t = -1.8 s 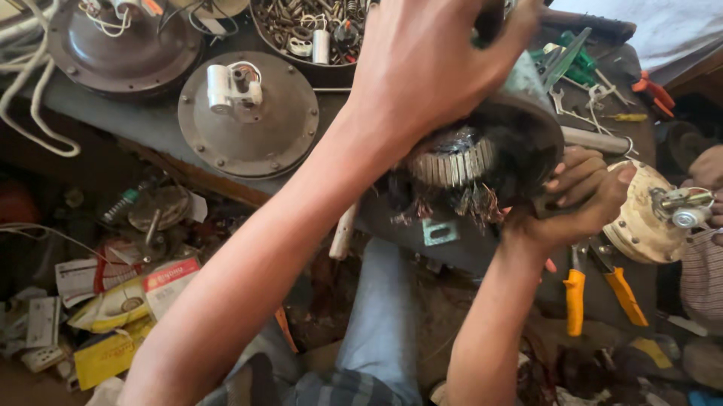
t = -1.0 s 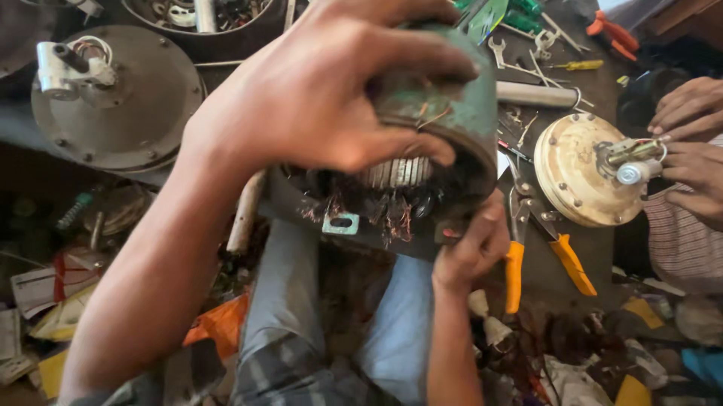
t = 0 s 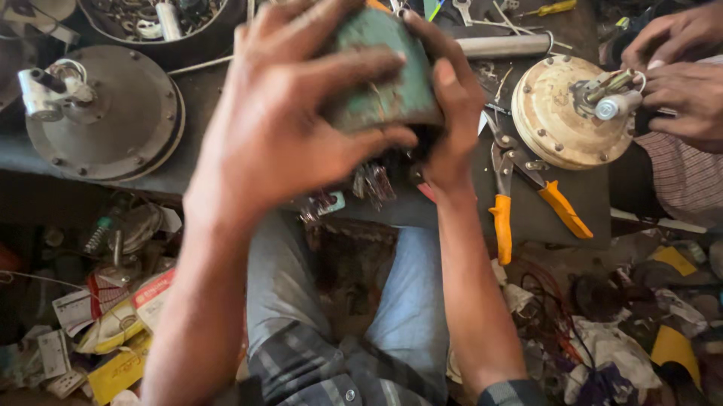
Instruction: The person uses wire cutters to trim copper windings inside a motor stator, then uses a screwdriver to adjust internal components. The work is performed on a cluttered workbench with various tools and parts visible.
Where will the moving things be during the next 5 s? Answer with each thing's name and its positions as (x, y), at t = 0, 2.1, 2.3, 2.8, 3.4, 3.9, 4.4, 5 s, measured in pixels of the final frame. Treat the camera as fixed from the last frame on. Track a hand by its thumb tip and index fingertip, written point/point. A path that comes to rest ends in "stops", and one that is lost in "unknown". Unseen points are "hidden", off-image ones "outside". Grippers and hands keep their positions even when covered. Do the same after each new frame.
green motor stator housing: (367, 90) (340, 79) (344, 94) (263, 49) (264, 109) (276, 89) (295, 86) (295, 51)
left hand: (405, 149)/(401, 55) (376, 124)/(322, 11) (373, 144)/(326, 35) (262, 107)/(215, 50) (266, 198)/(220, 160) (268, 192)/(212, 155) (256, 148)/(214, 117) (147, 101)/(134, 35)
right hand: (453, 71)/(418, 32) (423, 84)/(394, 48) (426, 96)/(401, 52) (307, 11)/outside (281, 71)/(288, 14) (359, 43)/outside (403, 26)/outside outside

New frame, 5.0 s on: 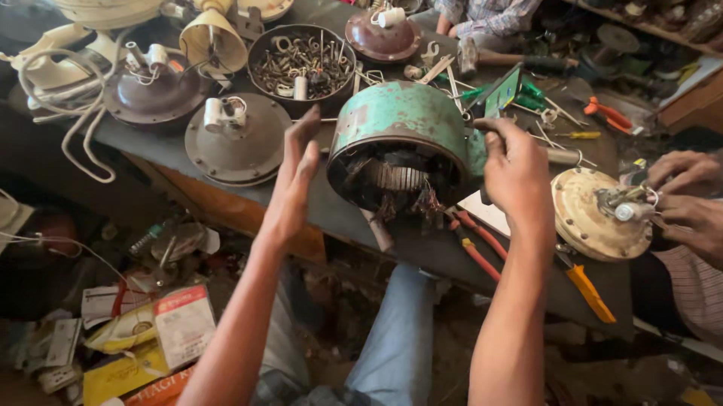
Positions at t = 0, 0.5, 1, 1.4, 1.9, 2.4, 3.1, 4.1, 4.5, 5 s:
green motor stator housing: (401, 147) (399, 160) (392, 163) (396, 163) (402, 179) (393, 180) (395, 178) (431, 176) (423, 164) (384, 183)
left hand: (316, 148)/(314, 114) (384, 186)/(358, 121) (373, 197)/(353, 147) (374, 237)/(324, 160) (336, 227)/(327, 167) (341, 224)/(320, 164) (346, 223)/(322, 166) (427, 222)/(420, 151) (440, 224)/(420, 171) (426, 259)/(413, 199)
right hand: (485, 135)/(475, 122) (469, 132)/(457, 122) (467, 139)/(456, 134) (509, 191)/(502, 183) (288, 357)/(252, 343) outside outside (517, 147)/(501, 142) (507, 127)/(504, 127) (400, 179)/(436, 171)

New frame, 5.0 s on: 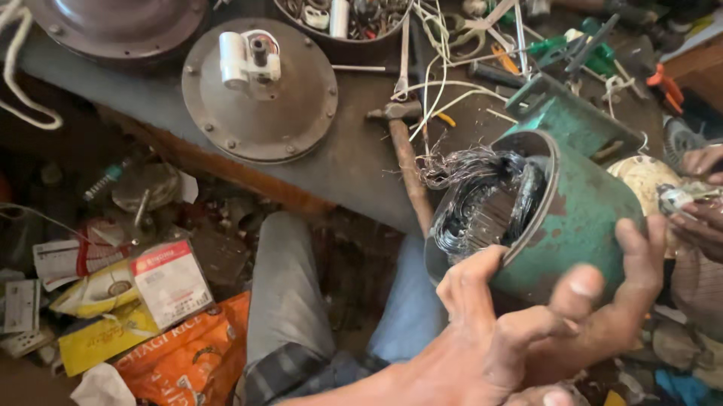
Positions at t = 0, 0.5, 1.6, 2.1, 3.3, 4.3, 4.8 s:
green motor stator housing: (542, 214) (551, 243) (601, 177) (539, 173) (531, 189) (506, 171) (509, 177)
left hand: (613, 359)/(617, 276) (575, 94)/(563, 88) (574, 120)/(554, 88) (487, 161)/(483, 122) (423, 239)/(472, 182) unknown
right hand: (595, 235)/(624, 211) (600, 284)/(648, 272) (679, 204)/(610, 167) (604, 129)/(550, 116) (551, 225)/(619, 176) (604, 185)/(549, 151) (604, 182)/(553, 141)

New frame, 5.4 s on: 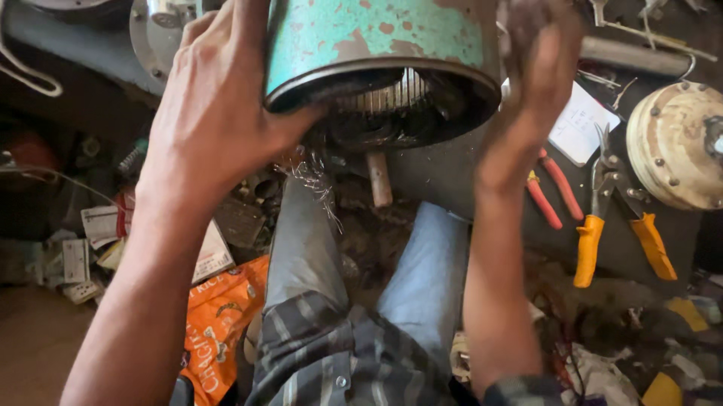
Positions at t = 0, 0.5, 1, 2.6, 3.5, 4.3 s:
green motor stator housing: (382, 56) (392, 59) (389, 63) (442, 98) (412, 43) (454, 43)
wooden-handled hammer: (378, 176) (422, 157) (407, 153) (457, 164) stops
left hand: (318, 103)/outside (329, 88)/outside (321, 92)/outside (403, 107)/(406, 47) (354, 193)/(355, 179) (429, 118)/outside
right hand: (529, 71)/(525, 36) (405, 159)/(426, 163) (395, 151)/(404, 149) (573, 176)/(594, 156) (543, 233)/(564, 204) outside

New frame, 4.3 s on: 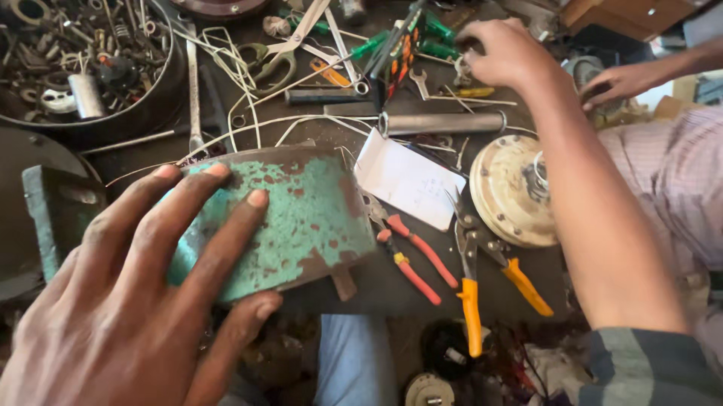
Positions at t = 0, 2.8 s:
green motor stator housing: (271, 226) (286, 250)
left hand: (269, 300)/(250, 202) (233, 292)/(217, 259)
right hand: (467, 55)/(458, 35) (338, 314)/(337, 293)

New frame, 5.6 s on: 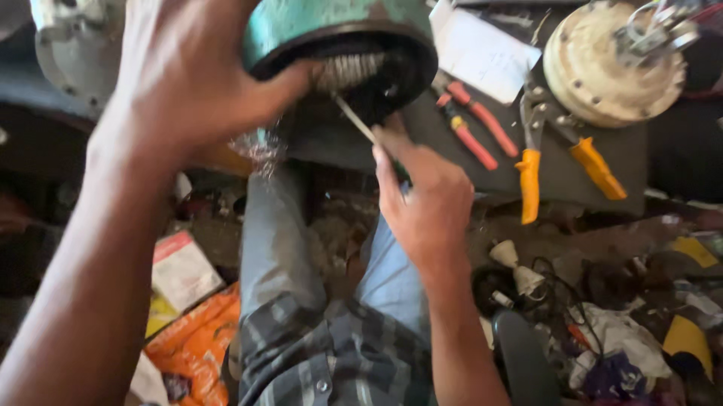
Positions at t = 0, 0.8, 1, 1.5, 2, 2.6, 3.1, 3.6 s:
green motor stator housing: hidden (315, 46) (312, 37) outside outside (302, 12) stops
green-handled screwdriver: (378, 144) (422, 202) (431, 206) (421, 214) (418, 209) (415, 218) (435, 210) (324, 115)
right hand: (380, 150)/(381, 131) (427, 211)/(428, 197) (435, 216)/(437, 202) (427, 225)/(428, 208) (426, 224)/(425, 207) (426, 229)/(426, 213) (434, 220)/(440, 212) (353, 105)/(316, 66)

